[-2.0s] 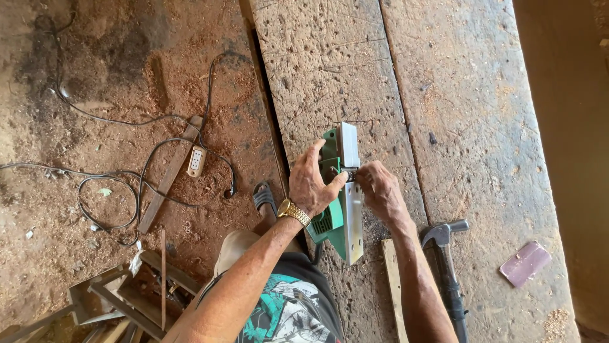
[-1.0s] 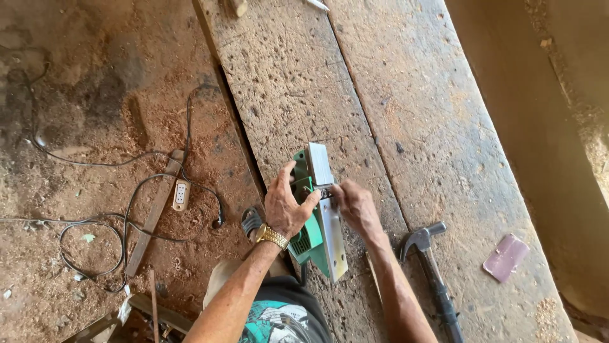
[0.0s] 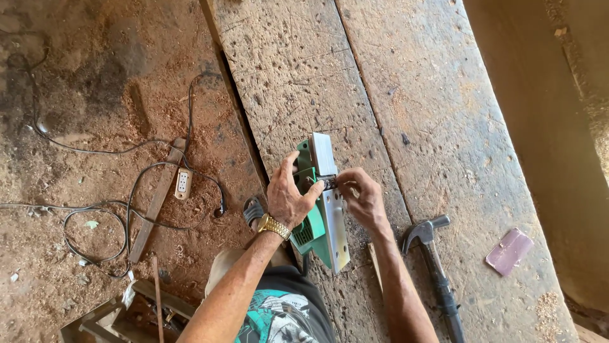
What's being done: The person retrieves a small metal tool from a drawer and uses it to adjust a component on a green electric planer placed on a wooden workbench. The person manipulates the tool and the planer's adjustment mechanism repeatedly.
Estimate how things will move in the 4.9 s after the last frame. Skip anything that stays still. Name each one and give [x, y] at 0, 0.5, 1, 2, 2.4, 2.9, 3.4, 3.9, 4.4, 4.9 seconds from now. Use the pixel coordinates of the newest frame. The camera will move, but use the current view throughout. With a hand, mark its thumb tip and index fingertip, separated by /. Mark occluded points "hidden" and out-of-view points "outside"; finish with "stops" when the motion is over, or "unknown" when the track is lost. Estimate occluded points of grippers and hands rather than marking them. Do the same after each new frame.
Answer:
right hand: [339, 182]/[338, 180] [336, 182]/[342, 182] [337, 182]/[338, 185] [337, 181]/[341, 183] [333, 185]/[334, 180] [337, 186]/[337, 185] [337, 184]/[338, 186] [347, 174]/[352, 173] [339, 199]/[334, 186] [337, 185]/[338, 183]

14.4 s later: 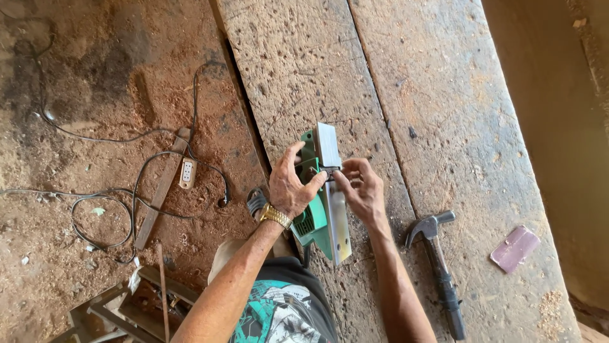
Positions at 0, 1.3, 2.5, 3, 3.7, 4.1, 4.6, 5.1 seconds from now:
left hand: [327, 172]/[305, 141] [327, 174]/[305, 142] [327, 175]/[305, 143] [328, 176]/[307, 144] [325, 181]/[309, 143] [325, 183]/[308, 144] [324, 182]/[306, 143] [329, 185]/[322, 143]
right hand: [335, 175]/[339, 170] [345, 168]/[347, 172] [334, 171]/[337, 184] [368, 169]/[372, 167] [325, 174]/[328, 172] [327, 175]/[329, 175] [327, 172]/[333, 174] [335, 174]/[341, 181]

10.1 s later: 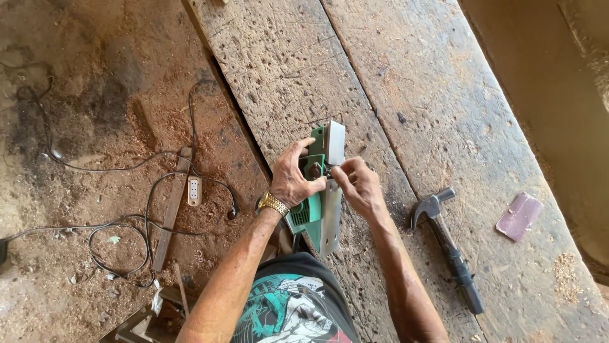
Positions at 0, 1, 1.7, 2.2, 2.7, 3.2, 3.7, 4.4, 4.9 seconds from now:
metal planer blade plate: hidden hidden hidden hidden hidden hidden [331, 171] [324, 172] [366, 120]
left hand: [324, 178]/[314, 139] [324, 177]/[315, 140] [325, 178]/[314, 138] [324, 177]/[314, 138] [324, 178]/[314, 139] [324, 177]/[314, 140] [324, 178]/[314, 138] [289, 159]/[287, 135] [290, 160]/[290, 137]
right hand: [336, 171]/[340, 173] [333, 173]/[336, 168] [333, 164]/[335, 177] [334, 166]/[335, 184] [330, 165]/[331, 181] [331, 175]/[331, 170] [359, 164]/[363, 159] [328, 169]/[330, 173] [381, 120]/[379, 122]

